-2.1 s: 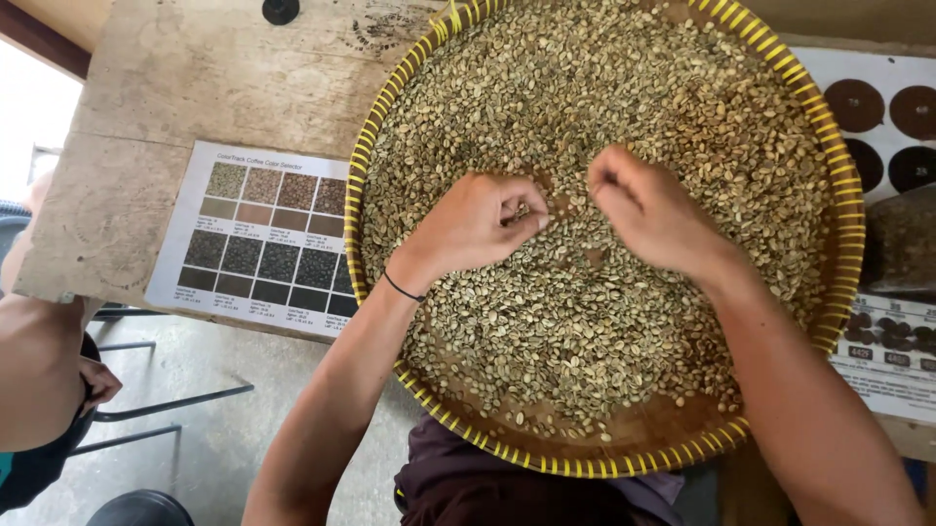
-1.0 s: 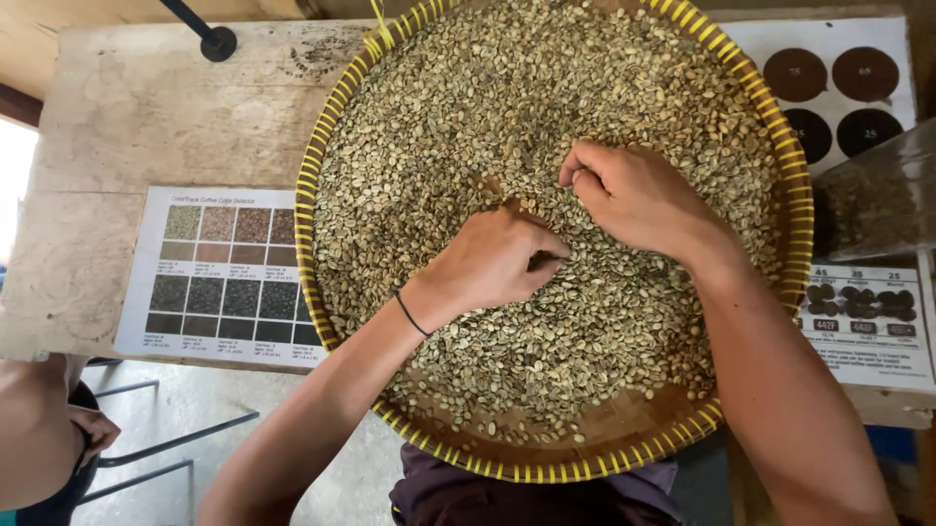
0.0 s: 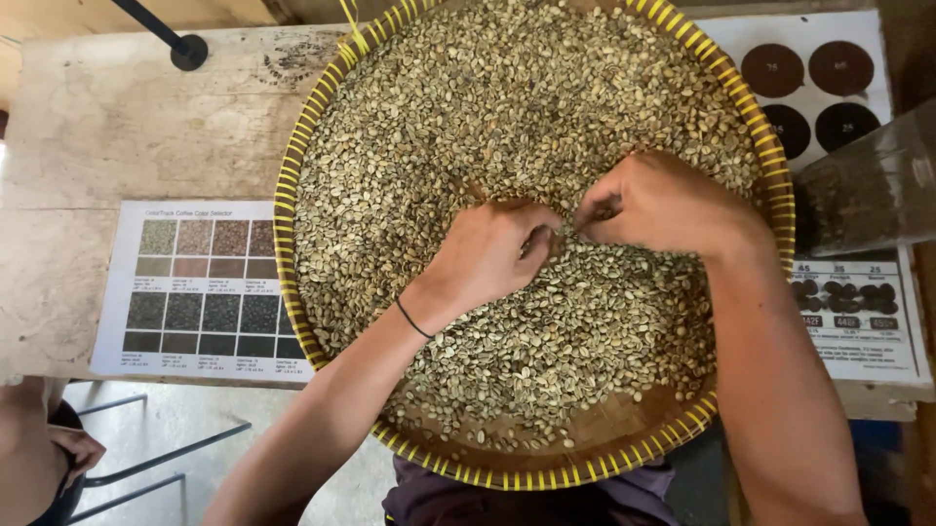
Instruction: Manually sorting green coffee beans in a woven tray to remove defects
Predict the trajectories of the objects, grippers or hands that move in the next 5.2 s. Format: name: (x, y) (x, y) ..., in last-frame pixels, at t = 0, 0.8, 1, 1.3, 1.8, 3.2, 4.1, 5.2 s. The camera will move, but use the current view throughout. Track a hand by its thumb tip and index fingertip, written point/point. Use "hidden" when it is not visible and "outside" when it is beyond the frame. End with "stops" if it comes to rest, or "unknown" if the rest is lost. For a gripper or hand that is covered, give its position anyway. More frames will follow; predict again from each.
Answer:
green coffee beans: (526, 219) (523, 221) (524, 226) (518, 227) (503, 229) (411, 271) (469, 215) (545, 199)
left hand: (547, 236)/(556, 238) (530, 251)/(531, 255) (519, 255)/(524, 257) (498, 195)/(515, 208) (478, 187)/(498, 190) (435, 323)/(412, 268) (455, 254)/(443, 204) (535, 180)/(542, 171)
right hand: (586, 233)/(576, 222) (558, 189)/(563, 203) (547, 184)/(547, 209) (537, 185)/(534, 201) (473, 235)/(470, 245) (677, 75)/(666, 119) (636, 183)/(641, 124) (544, 279)/(506, 251)

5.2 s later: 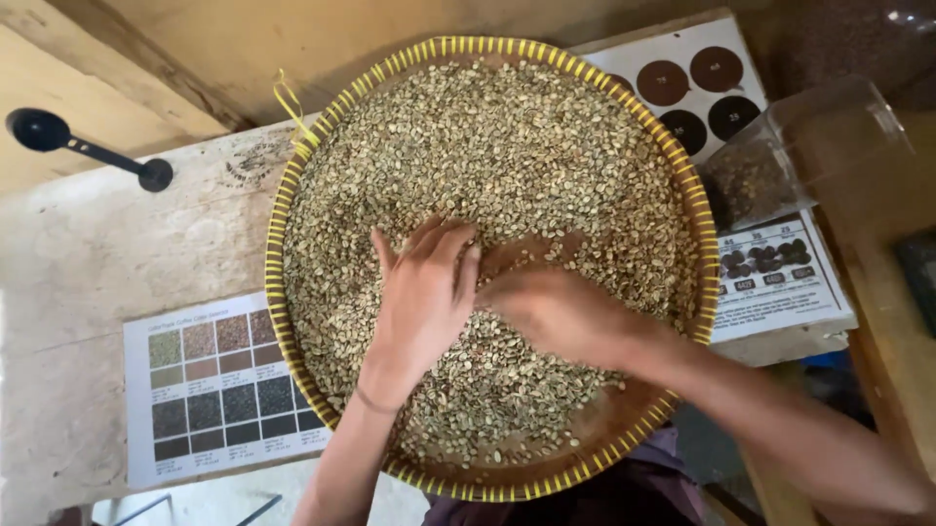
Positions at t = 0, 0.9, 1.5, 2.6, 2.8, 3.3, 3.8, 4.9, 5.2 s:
left hand: (474, 251)/(479, 238) (515, 209)/(514, 198) (472, 196)/(481, 213) (492, 206)/(504, 217) (498, 207)/(507, 218) (491, 204)/(501, 216) (492, 208)/(512, 209) (490, 276)/(492, 270) (495, 256)/(493, 267)
right hand: (502, 323)/(466, 307) (557, 221)/(558, 219) (565, 197)/(554, 187) (564, 221)/(561, 210) (562, 223)/(560, 214) (555, 220)/(553, 216) (529, 218)/(517, 218) (532, 240)/(528, 236) (553, 222)/(540, 214)

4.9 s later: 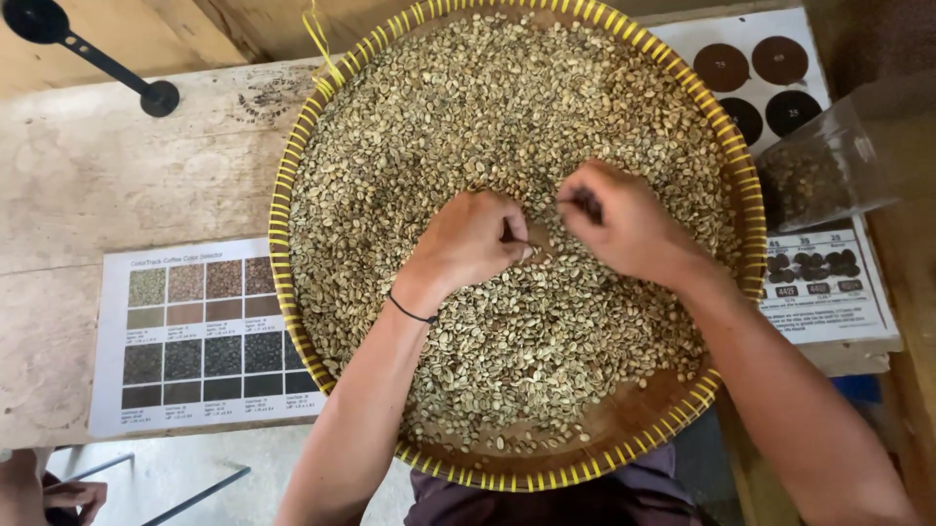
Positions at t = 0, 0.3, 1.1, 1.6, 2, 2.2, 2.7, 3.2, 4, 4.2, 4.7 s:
left hand: (520, 250)/(522, 245) (527, 229)/(522, 243) (504, 177)/(528, 178) (508, 187)/(520, 179) (521, 190)/(533, 181) (515, 165)/(535, 175) (494, 166)/(538, 183) (521, 178)/(526, 204) (540, 234)/(545, 236) (518, 208)/(522, 204) (554, 239)/(559, 236)
right hand: (570, 217)/(566, 212) (599, 197)/(587, 186) (615, 178)/(596, 173) (559, 190)/(548, 188) (606, 154)/(594, 166) (601, 151)/(592, 156) (542, 192)/(522, 203) (598, 195)/(587, 193) (592, 241)/(581, 241) (579, 231)/(557, 229) (606, 240)/(606, 239)

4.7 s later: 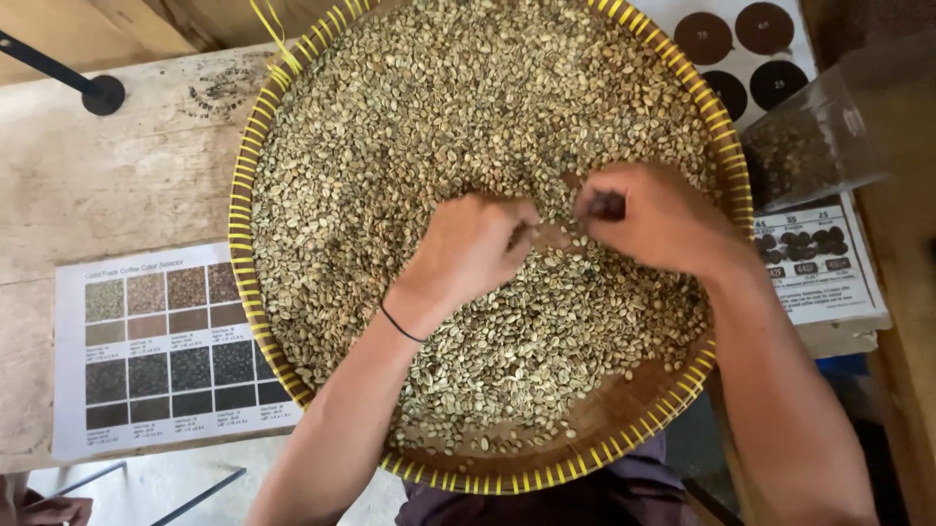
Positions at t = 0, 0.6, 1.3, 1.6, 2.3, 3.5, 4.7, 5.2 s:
left hand: (530, 231)/(535, 227) (546, 228)/(551, 231) (548, 237)/(545, 242) (545, 210)/(538, 220) (535, 191)/(558, 211) (479, 177)/(482, 170) (477, 192)/(502, 192) (508, 195)/(512, 189)
right hand: (584, 229)/(584, 228) (573, 236)/(577, 227) (573, 246)/(582, 234) (562, 235)/(567, 232) (559, 217)/(556, 217) (546, 141)/(538, 134) (558, 203)/(551, 199) (555, 213)/(549, 201)

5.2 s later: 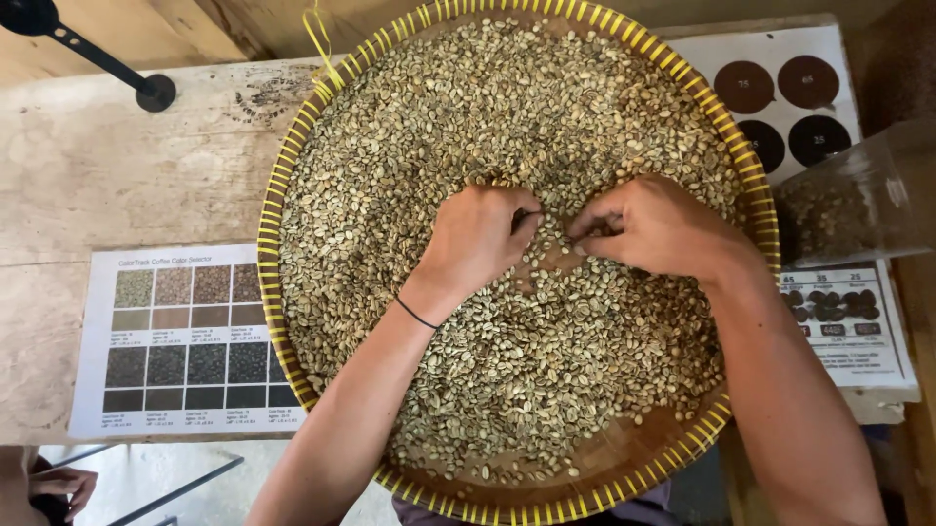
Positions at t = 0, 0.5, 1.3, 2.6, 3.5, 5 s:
green coffee beans: (513, 248) (512, 249) (509, 249) (509, 247) (509, 253) (503, 265)
left hand: (533, 228)/(538, 221) (532, 238)/(530, 229) (501, 201)/(521, 213) (498, 202)/(521, 203) (512, 247)/(516, 252) (504, 186)/(566, 214)
right hand: (579, 251)/(574, 237) (566, 264)/(572, 246) (562, 253)/(560, 246) (588, 273)/(582, 258) (605, 255)/(594, 249) (514, 273)/(491, 260)

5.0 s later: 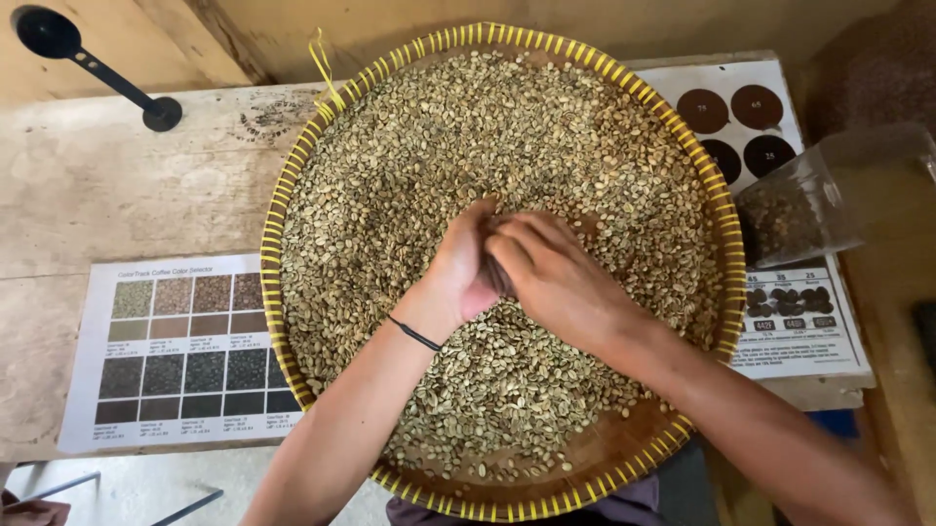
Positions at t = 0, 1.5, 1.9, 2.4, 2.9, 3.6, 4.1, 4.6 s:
left hand: (500, 191)/(556, 214) (463, 206)/(465, 202) (476, 216)/(480, 218) (487, 222)/(489, 223) (489, 221)/(491, 227) (493, 241)/(496, 235) (502, 250)/(509, 242) (497, 248)/(499, 249)
right hand: (510, 271)/(488, 260) (542, 245)/(525, 237) (512, 211)/(505, 200) (529, 192)/(522, 182) (528, 203)/(530, 198) (533, 206)/(523, 207) (557, 182)/(557, 180) (592, 156)/(567, 158)

